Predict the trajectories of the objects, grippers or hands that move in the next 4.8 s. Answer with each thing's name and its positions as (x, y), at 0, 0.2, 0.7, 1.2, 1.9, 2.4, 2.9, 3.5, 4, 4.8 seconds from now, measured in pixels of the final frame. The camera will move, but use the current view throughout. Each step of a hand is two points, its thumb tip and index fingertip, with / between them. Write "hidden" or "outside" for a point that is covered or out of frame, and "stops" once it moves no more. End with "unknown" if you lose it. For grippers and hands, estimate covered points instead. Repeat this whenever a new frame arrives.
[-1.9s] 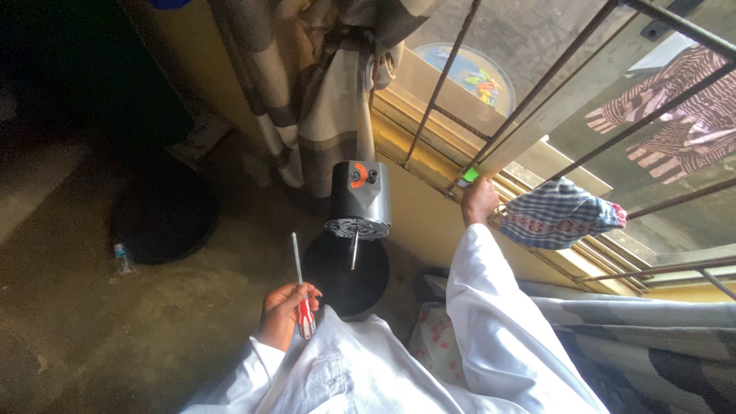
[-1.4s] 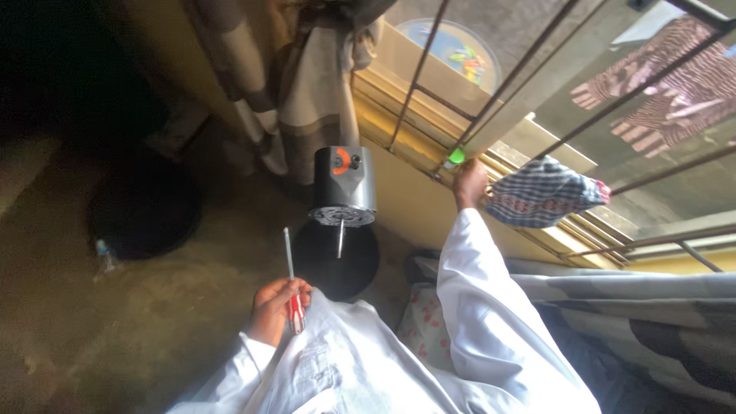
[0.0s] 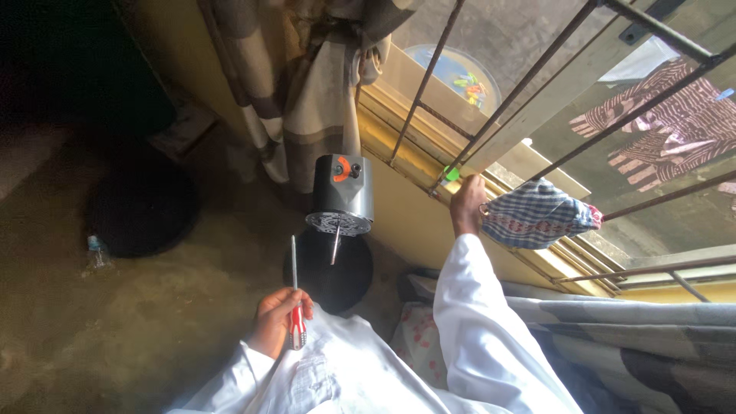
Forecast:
red-handled screwdriver: (296, 296) (300, 292) (331, 280) (317, 269) (334, 282) (346, 283) (347, 292) (342, 293) (348, 293) (353, 289)
left hand: (296, 293)/(306, 300) (301, 285)/(303, 298) (348, 263)/(349, 279) (339, 263)/(340, 270) (298, 197)/(309, 199) (315, 214)/(325, 215) (315, 218)/(329, 220) (309, 226)/(320, 230) (330, 236)/(338, 238) (338, 236)/(346, 232)
right hand: (466, 176)/(466, 174) (460, 192)/(459, 191) (359, 278)/(358, 269) (341, 284)/(348, 270) (332, 323)/(340, 291) (347, 328)/(353, 297) (352, 332)/(351, 304) (341, 332)/(347, 305) (342, 325)/(347, 308) (343, 322)/(346, 303)

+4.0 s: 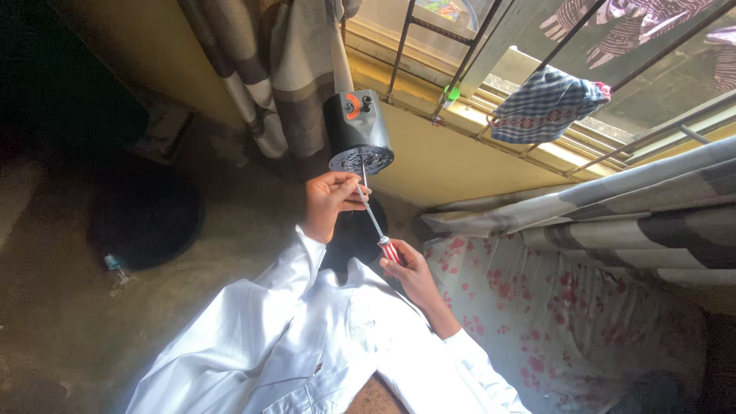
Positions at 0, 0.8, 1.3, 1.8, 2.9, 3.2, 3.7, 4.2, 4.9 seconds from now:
red-handled screwdriver: (379, 232) (383, 227) (387, 225) (387, 222) (382, 220) stops
left hand: (352, 179)/(359, 180) (359, 177)/(365, 173) (344, 165)/(343, 146) (340, 164)/(345, 149) (338, 161)/(341, 142) (339, 190)/(324, 178) (381, 211)/(390, 221) (376, 208)/(386, 217) (382, 201)/(386, 206)
right hand: (382, 261)/(381, 246) (383, 258)/(380, 242) (386, 251)/(384, 241) (385, 245)/(382, 236) (391, 231)/(379, 233) (392, 228)/(383, 238) (398, 228)/(381, 236) (394, 232)/(379, 237) (386, 231)/(389, 236)

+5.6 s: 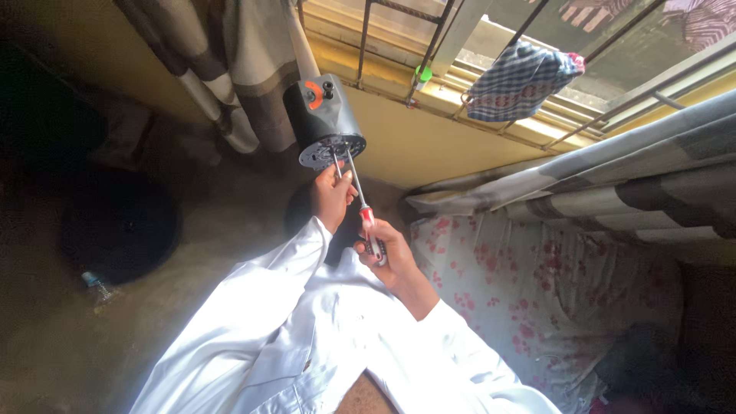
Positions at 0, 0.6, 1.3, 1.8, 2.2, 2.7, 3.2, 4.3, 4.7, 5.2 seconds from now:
red-handled screwdriver: (365, 208) (366, 211) (377, 218) (350, 223) (324, 240) (318, 238) (325, 240) (339, 220) (327, 214) (340, 223)
left hand: (350, 173)/(348, 163) (350, 176)/(348, 164) (363, 216)/(372, 218) (357, 238)/(367, 227) (335, 250)/(341, 244) (328, 251)/(335, 243) (333, 251)/(340, 246) (361, 225)/(363, 216) (354, 222)/(357, 223) (303, 172)/(314, 175)
right hand: (369, 221)/(365, 223) (376, 225)/(370, 227) (393, 236)/(376, 236) (379, 213)/(375, 220) (431, 90)/(441, 79) (430, 93)/(434, 84) (434, 82)/(437, 84) (369, 223)/(365, 227) (355, 248)/(355, 219) (353, 249)/(348, 248)

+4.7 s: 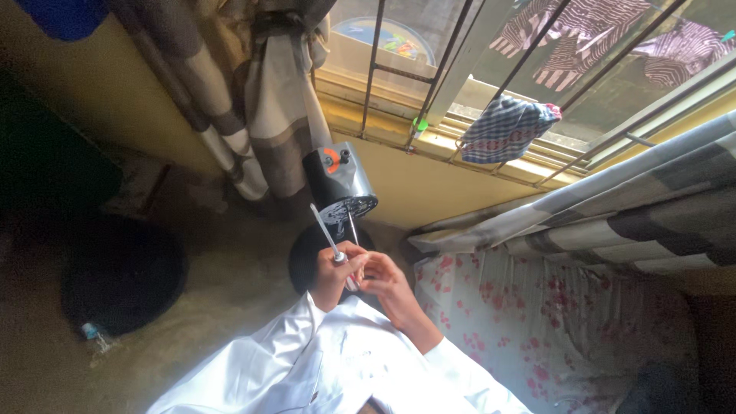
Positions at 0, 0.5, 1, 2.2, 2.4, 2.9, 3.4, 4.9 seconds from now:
red-handled screwdriver: (337, 253) (349, 262) (364, 253) (366, 258) (370, 265) (366, 279) (369, 271) (368, 258)
left hand: (363, 259)/(366, 261) (316, 213)/(326, 216) (312, 199)/(310, 192) (315, 215)/(321, 211) (323, 221)/(328, 220) (338, 244)/(344, 241) (324, 216)/(315, 199) (327, 206)/(323, 196)
right hand: (364, 286)/(363, 258) (362, 287)/(357, 286) (376, 279)/(370, 277) (379, 284)/(376, 279) (383, 289)/(379, 284) (377, 301)/(370, 292) (375, 290)/(366, 287) (372, 284)/(375, 279)

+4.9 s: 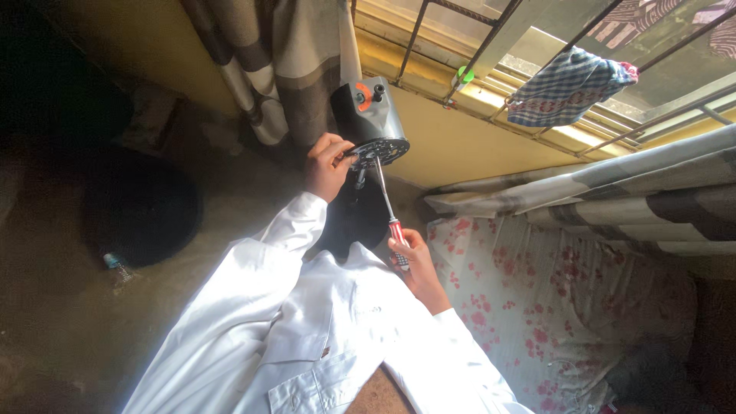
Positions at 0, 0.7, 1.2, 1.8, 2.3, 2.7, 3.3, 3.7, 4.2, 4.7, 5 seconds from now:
left hand: (355, 158)/(352, 147) (374, 198)/(384, 200) (389, 194)/(396, 202) (386, 195)/(393, 200) (381, 190)/(390, 194) (378, 200)/(393, 206) (390, 179)/(391, 191) (371, 181)/(376, 185) (383, 195)/(394, 196) (384, 196)/(390, 199) (377, 193)/(387, 196)
right hand: (393, 242)/(396, 237) (396, 232)/(389, 240) (394, 228)/(392, 237) (391, 229)/(393, 234) (378, 231)/(386, 231) (398, 226)/(378, 228) (386, 231)/(392, 230) (398, 230)/(380, 231) (382, 236)/(385, 236) (378, 235)/(385, 234) (391, 226)/(374, 229)

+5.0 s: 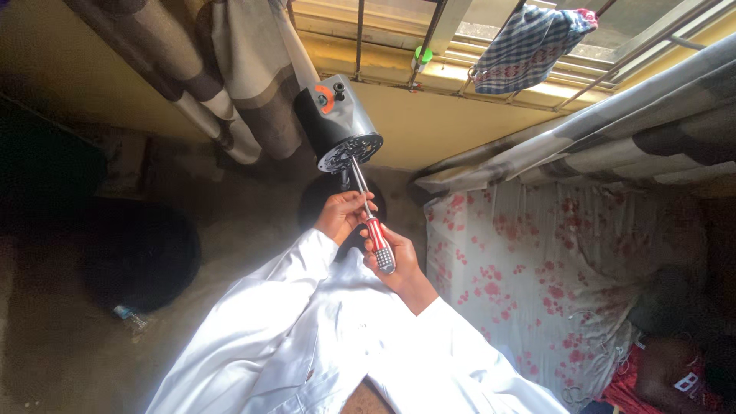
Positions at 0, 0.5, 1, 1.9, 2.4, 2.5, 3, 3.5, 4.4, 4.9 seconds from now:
red-handled screwdriver: (369, 216) (369, 215) (370, 217) (383, 222) (341, 257) (337, 274) (336, 293) (339, 253) (341, 210) (363, 219)
left hand: (362, 194)/(373, 195) (360, 189)/(371, 193) (350, 175)/(361, 167) (380, 214)/(393, 214) (337, 242)/(350, 248) (331, 255)/(344, 261) (326, 276)/(340, 280) (347, 241)/(357, 250) (363, 196)/(368, 199) (287, 165)/(298, 162)
right hand: (383, 224)/(367, 231) (380, 222)/(366, 229) (383, 225)/(368, 231) (399, 230)/(390, 233) (431, 97)/(430, 98) (431, 80)/(432, 82) (438, 61)/(438, 64) (423, 123)/(419, 131) (366, 241)/(361, 207) (386, 244)/(374, 230)

